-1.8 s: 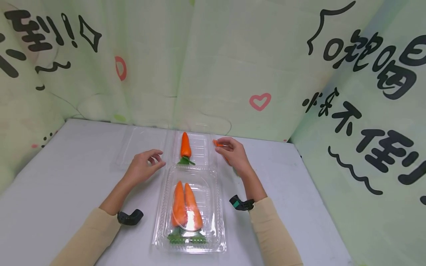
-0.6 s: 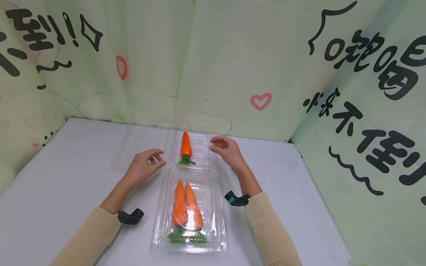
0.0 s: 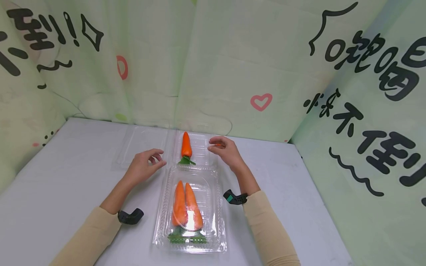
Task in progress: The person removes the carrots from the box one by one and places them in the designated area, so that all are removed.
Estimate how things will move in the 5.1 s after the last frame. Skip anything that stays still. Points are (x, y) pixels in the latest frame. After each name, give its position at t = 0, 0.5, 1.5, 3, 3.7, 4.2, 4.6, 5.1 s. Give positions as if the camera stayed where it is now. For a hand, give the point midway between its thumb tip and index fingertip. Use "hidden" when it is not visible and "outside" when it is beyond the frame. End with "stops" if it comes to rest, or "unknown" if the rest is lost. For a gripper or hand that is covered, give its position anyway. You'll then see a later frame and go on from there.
right hand: (215, 144) (213, 143) (210, 143) (201, 145) (199, 145) (197, 146) (196, 147) (194, 148)

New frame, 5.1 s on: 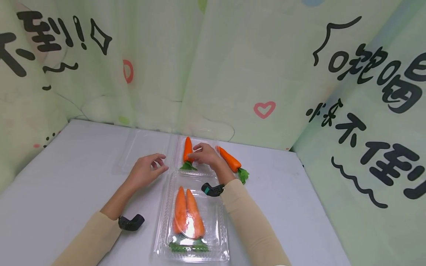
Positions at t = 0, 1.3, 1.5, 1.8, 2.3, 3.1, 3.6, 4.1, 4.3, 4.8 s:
orange toy carrot with green leaves: (188, 153) (187, 151) (187, 152) (188, 151) (189, 150) (189, 150) (191, 150) (193, 149) stops

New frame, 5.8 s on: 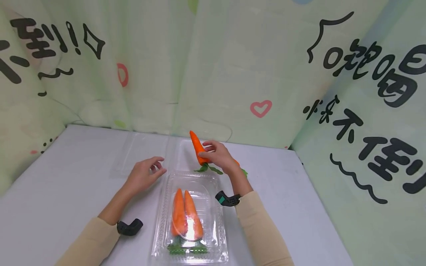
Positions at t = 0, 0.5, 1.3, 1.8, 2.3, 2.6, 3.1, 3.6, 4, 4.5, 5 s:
orange toy carrot with green leaves: (199, 150) (201, 150) (205, 151) (210, 150) (216, 151) (219, 152) (223, 156) (226, 159) (226, 162) stops
right hand: (206, 149) (209, 150) (213, 150) (217, 150) (223, 151) (226, 152) (230, 156) (233, 160) (234, 162) stops

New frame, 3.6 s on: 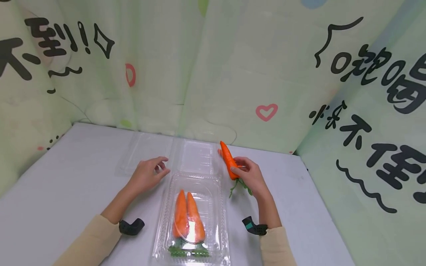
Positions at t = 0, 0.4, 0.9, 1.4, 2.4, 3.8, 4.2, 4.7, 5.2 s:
orange toy carrot with green leaves: (230, 162) (230, 165) (231, 167) (232, 168) (236, 169) (229, 177) stops
right hand: (237, 162) (238, 165) (237, 165) (238, 166) (240, 167) (235, 174) (236, 172) (236, 169) (234, 167)

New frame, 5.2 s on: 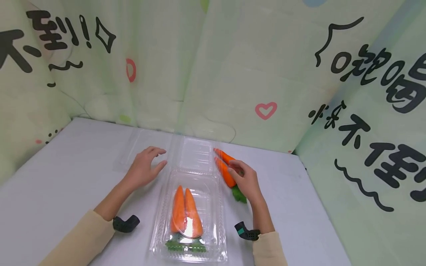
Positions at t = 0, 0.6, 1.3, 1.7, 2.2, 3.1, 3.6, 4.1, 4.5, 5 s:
left hand: (173, 157) (173, 163) (175, 171) (175, 174) (177, 176) (182, 179) stops
right hand: (233, 164) (232, 167) (230, 172) (230, 174) (227, 176) (225, 179) (226, 178) (224, 178) stops

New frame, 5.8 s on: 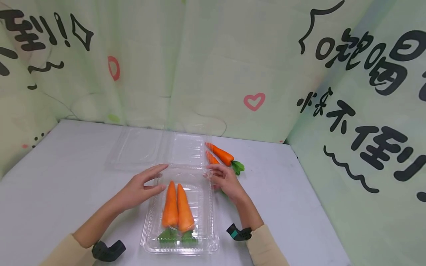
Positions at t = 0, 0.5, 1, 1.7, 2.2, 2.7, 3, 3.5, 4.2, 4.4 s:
clear plastic clamshell box: (181, 209) (181, 209) (181, 208) (180, 207) (179, 207) (177, 205) (176, 203) (173, 203) stops
left hand: (174, 175) (174, 175) (174, 174) (174, 173) (173, 173) (170, 171) (168, 170) (163, 167) (155, 163) (152, 161)

